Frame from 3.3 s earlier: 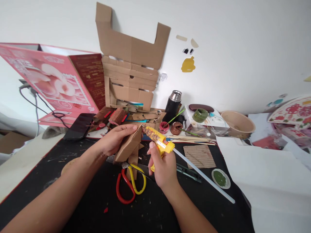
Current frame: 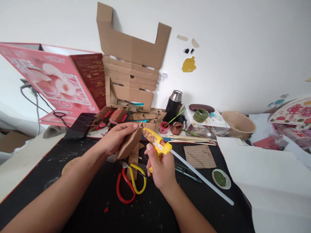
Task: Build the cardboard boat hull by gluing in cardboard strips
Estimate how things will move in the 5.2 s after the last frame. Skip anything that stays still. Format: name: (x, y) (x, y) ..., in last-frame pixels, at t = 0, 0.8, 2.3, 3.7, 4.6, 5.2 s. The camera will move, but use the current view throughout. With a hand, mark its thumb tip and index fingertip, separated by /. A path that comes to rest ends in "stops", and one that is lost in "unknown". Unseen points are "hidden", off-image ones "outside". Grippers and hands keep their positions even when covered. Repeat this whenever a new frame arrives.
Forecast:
brown cardboard boat hull: (130, 142) (130, 142) (127, 136) stops
left hand: (141, 125)/(142, 129) (140, 126)/(141, 129) (134, 119)/(136, 123) (131, 118)/(135, 119) stops
right hand: (148, 143)/(146, 155) (148, 142)/(146, 154) (146, 144)/(145, 156) (144, 147)/(142, 154) stops

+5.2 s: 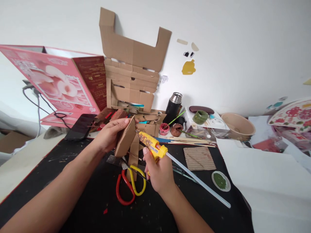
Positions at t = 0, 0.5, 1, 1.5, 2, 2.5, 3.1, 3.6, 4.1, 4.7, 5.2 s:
left hand: (132, 120)/(136, 122) (133, 121)/(137, 124) (133, 121)/(137, 124) (133, 122)/(137, 124) (134, 123)/(137, 125) (134, 124)/(138, 126) stops

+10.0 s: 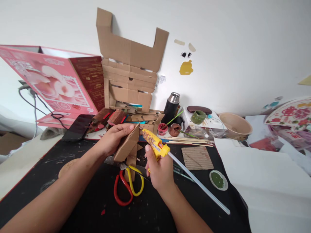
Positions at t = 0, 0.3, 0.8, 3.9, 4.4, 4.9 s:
left hand: (137, 127)/(139, 131) (137, 127)/(139, 131) (137, 127)/(139, 131) (135, 124)/(138, 127) (134, 124)/(137, 127) (133, 122)/(135, 126)

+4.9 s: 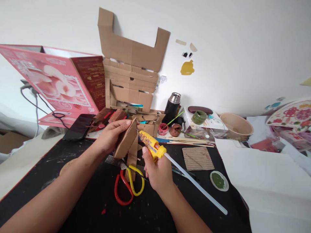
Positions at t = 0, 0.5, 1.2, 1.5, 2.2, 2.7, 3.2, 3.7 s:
right hand: (143, 147)/(141, 155) (144, 148)/(141, 159) (143, 148)/(141, 156) (143, 148)/(141, 156) (144, 148)/(142, 158) (143, 148)/(143, 161) stops

